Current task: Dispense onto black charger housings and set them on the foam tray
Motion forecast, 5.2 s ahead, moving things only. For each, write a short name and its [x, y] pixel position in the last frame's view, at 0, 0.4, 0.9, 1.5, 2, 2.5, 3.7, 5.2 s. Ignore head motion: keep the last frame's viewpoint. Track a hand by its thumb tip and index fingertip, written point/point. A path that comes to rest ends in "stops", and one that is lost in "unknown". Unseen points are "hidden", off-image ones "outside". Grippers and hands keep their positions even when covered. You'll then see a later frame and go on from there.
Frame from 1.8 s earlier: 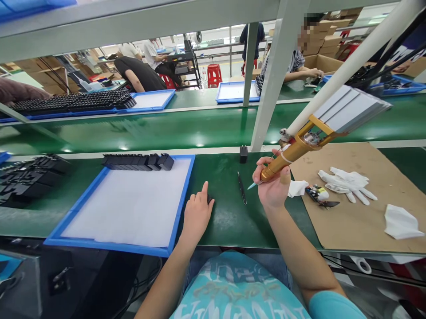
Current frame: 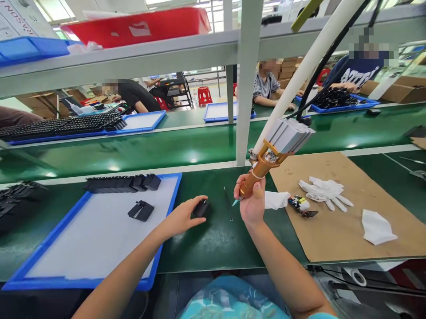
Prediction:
gold glue dispenser with blue tip: [260, 168] [262, 167] [262, 168] [251, 177] [250, 181] [247, 181] [251, 172] [259, 171]
black charger housing: [201, 208] [194, 221] [197, 225] [205, 226] [206, 229] [207, 226] [199, 222] [205, 217]
left hand: [205, 217]/[209, 198] [202, 221]/[204, 212] [198, 226]/[201, 217] [209, 230]/[205, 217] [211, 234]/[208, 217] [212, 231]/[209, 216] [202, 220]/[202, 208] [209, 217]/[209, 211]
right hand: [256, 181]/[250, 176] [257, 181]/[251, 176] [256, 182]/[248, 175] [245, 192]/[236, 181] [241, 199]/[228, 192] [238, 199]/[227, 181] [246, 187]/[235, 173] [256, 186]/[246, 176]

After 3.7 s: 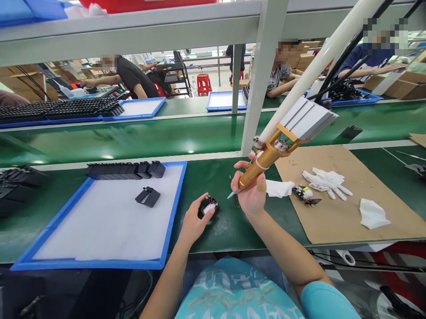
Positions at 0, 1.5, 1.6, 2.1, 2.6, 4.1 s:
gold glue dispenser with blue tip: [268, 158] [274, 157] [274, 158] [277, 159] stops
black charger housing: [148, 197] [148, 197] [148, 197] [153, 198] [158, 200] [135, 189]
black charger housing: [208, 207] [215, 200] [205, 204] [150, 193] [145, 197] [120, 187]
left hand: [210, 206]/[209, 195] [216, 203]/[216, 198] [205, 203]/[204, 197] [162, 197]/[159, 190] [157, 192]/[154, 184] [135, 181]/[129, 176]
right hand: [263, 172]/[250, 159] [271, 171]/[259, 162] [271, 171]/[260, 161] [271, 172]/[260, 158] stops

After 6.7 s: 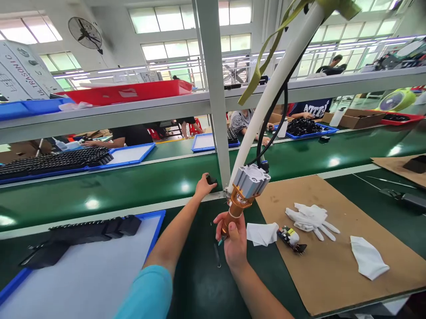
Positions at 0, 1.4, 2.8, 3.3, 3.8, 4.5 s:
gold glue dispenser with blue tip: [236, 209] [238, 209] [223, 220] [215, 225] [220, 219] [236, 208]
black charger housing: [211, 180] [185, 281] [188, 277] [193, 274] [192, 271] [187, 270]
left hand: [215, 184]/[210, 175] [190, 282]/[193, 265] [194, 283]/[192, 262] [200, 279]/[197, 257] [197, 278]/[194, 259] [194, 270]/[197, 256]
right hand: [230, 221]/[226, 213] [228, 225]/[226, 213] [217, 240]/[207, 220] [206, 246]/[195, 234] [221, 235]/[205, 221] [235, 222]/[224, 211]

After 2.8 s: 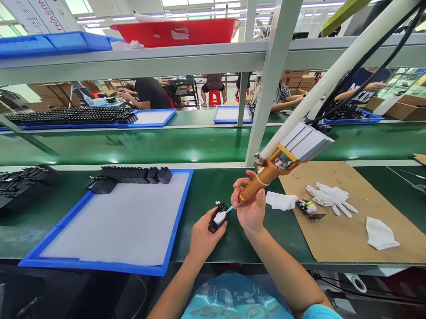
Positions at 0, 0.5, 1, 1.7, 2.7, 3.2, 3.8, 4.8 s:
gold glue dispenser with blue tip: [268, 174] [263, 175] [266, 173] [274, 170] [274, 171] [277, 169] [278, 169] [290, 172]
black charger housing: [218, 217] [222, 216] [220, 215] [218, 212] [225, 213] [212, 218] [208, 219] [101, 183]
left hand: [223, 222]/[220, 208] [228, 220]/[226, 205] [224, 220]/[222, 207] [223, 214]/[224, 206] [227, 213]/[225, 208] [204, 202]/[212, 204] [203, 210]/[210, 205] [118, 187]/[104, 174]
right hand: [262, 187]/[249, 174] [254, 190]/[240, 182] [265, 185]/[248, 174] [275, 179]/[262, 171] [276, 179]/[263, 175] [278, 179]/[265, 174] [277, 178]/[265, 170] [277, 179]/[265, 169]

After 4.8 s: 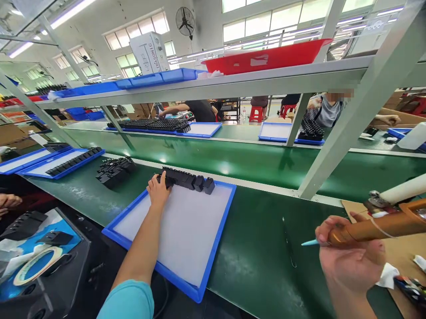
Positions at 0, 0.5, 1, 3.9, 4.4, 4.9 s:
gold glue dispenser with blue tip: [389, 226] [391, 225] [388, 221] [418, 180] stops
left hand: [170, 186]/[163, 172] [167, 188]/[161, 193] [215, 189]/[214, 181] [251, 206]/[254, 198] [251, 206]/[255, 199] [249, 207]/[254, 201]

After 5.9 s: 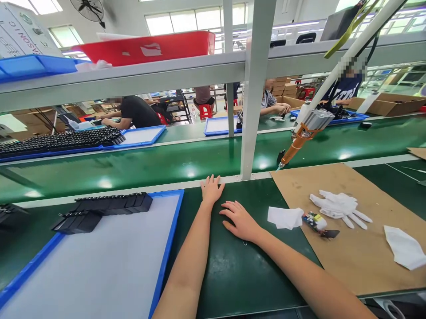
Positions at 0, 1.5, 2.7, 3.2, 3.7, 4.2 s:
gold glue dispenser with blue tip: [299, 141] [299, 141] [299, 141] [299, 141] [299, 141] [294, 149]
black charger housing: [281, 158] [281, 158] hidden [218, 178] [226, 192] [222, 256]
left hand: [224, 184]/[220, 177] [221, 183]/[219, 177] [224, 182]/[219, 173] [222, 180]/[214, 168] [235, 201]/[231, 183] [229, 267]/[224, 237]
right hand: [225, 222]/[220, 216] [226, 224]/[220, 215] [225, 164]/[228, 160] [223, 189]/[222, 181] [248, 204]/[244, 196] [278, 179]/[283, 167]

